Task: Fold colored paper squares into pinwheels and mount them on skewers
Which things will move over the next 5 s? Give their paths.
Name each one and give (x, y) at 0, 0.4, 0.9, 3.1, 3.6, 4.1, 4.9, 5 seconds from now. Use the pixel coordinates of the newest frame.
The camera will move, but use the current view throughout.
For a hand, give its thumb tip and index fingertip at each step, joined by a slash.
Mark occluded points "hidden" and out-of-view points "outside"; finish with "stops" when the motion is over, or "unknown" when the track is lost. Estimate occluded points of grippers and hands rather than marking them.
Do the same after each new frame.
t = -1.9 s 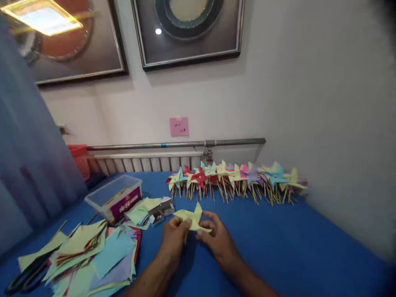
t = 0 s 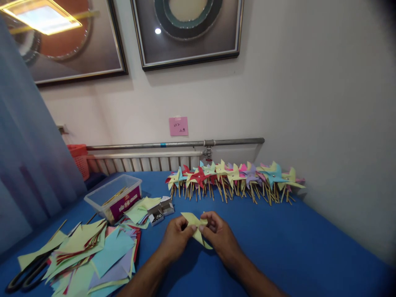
pale yellow paper pinwheel: (198, 228) (202, 224) (202, 222) (199, 231) (199, 230) (199, 229) (206, 221) (204, 223)
left hand: (201, 226)/(196, 230) (193, 216)/(193, 226) (197, 223)/(193, 224) unknown
right hand: (198, 225)/(200, 220) (204, 217)/(207, 206) (205, 217)/(208, 208) (197, 228)/(197, 227) (196, 227)/(200, 227) (198, 226)/(199, 226) (203, 220)/(205, 219) (202, 219)/(206, 219)

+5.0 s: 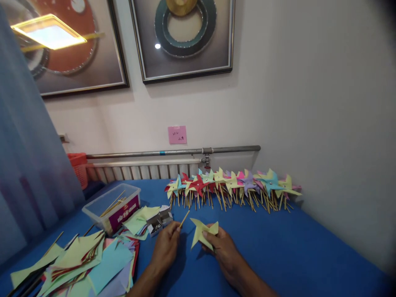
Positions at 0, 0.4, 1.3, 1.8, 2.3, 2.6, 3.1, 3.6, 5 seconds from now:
wooden skewer: (181, 224) (192, 239) hidden hidden hidden hidden hidden hidden hidden
left hand: (182, 225)/(184, 231) (193, 238)/(192, 245) (193, 240)/(194, 247) (194, 241)/(194, 249) (193, 240)/(194, 250) (192, 241)/(193, 249) (191, 243)/(193, 250) (192, 243)/(195, 251) (194, 241)/(195, 251)

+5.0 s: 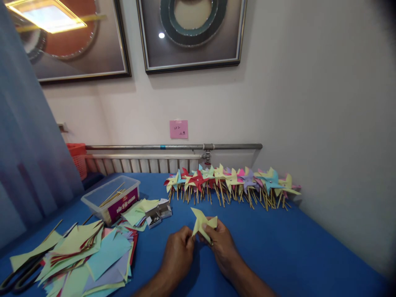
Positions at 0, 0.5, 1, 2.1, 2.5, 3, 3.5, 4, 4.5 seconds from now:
pale yellow paper pinwheel: (203, 224) (203, 224) (203, 224) (183, 206) (180, 205) (181, 203) (190, 196) (216, 173) (216, 174)
wooden skewer: hidden hidden hidden (187, 234) (186, 231) (188, 228) (195, 218) (217, 192) (217, 193)
left hand: (191, 235)/(193, 245) (190, 236)/(194, 245) (193, 237)/(194, 246) (191, 225)/(186, 232) (189, 223)/(186, 228) (192, 227)/(187, 233) (187, 233)/(188, 239) stops
right hand: (200, 221)/(203, 219) (201, 222)/(204, 220) (202, 221)/(205, 219) (194, 236)/(195, 244) (191, 246)/(191, 252) (196, 243)/(193, 247) (202, 231)/(199, 236) (217, 199)/(214, 204) (218, 200)/(215, 204)

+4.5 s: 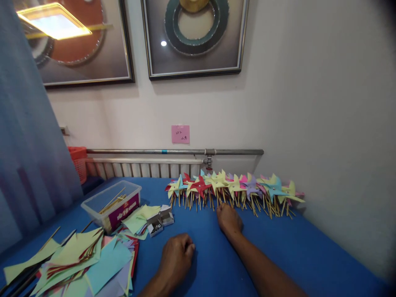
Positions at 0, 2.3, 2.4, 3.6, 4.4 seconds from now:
left hand: (190, 244)/(191, 251) (188, 244)/(190, 248) (187, 244)/(189, 248) (188, 249)/(190, 252) (108, 241)/(109, 248)
right hand: (220, 206)/(218, 211) outside (172, 294)/outside (177, 290)/(181, 296) (178, 283)/outside

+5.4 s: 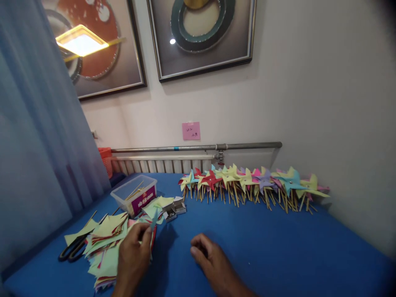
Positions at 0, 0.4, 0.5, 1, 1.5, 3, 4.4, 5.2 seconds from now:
light blue paper square: (150, 225) (213, 218) (218, 222) (213, 224) (210, 222) (215, 228) (212, 226) (212, 227)
left hand: (150, 227)/(151, 230) (212, 230)/(217, 234) (212, 228)/(216, 231) (206, 218)/(203, 224) (202, 214)/(199, 220) (205, 221)/(208, 225) (209, 219)/(205, 227) (210, 222)/(203, 228)
right hand: (190, 246)/(191, 249) (215, 218)/(212, 226) (218, 216)/(216, 222) (214, 217)/(208, 220) (214, 218)/(210, 222) (212, 220)/(211, 223) (210, 223)/(209, 224) (210, 224)/(208, 226)

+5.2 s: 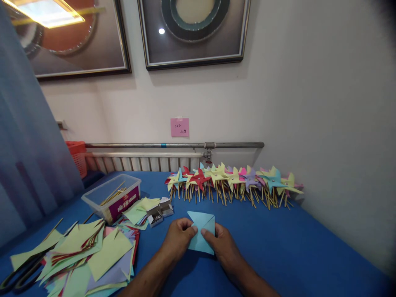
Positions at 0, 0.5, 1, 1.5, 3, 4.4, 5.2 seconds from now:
light blue paper square: (202, 231) (201, 232) (201, 231) (194, 225) (200, 232) (188, 222) (191, 216)
left hand: (200, 225)/(192, 232) (201, 226)/(193, 232) (201, 225)/(193, 232) (193, 218)/(185, 225) (203, 226)/(193, 232) (188, 216)/(180, 223) (193, 220)/(186, 225)
right hand: (199, 227)/(197, 229) (198, 229)/(197, 229) (199, 227)/(196, 228) (202, 223)/(200, 223) (199, 226)/(202, 230) (198, 239)/(193, 217) (195, 232)/(192, 234)

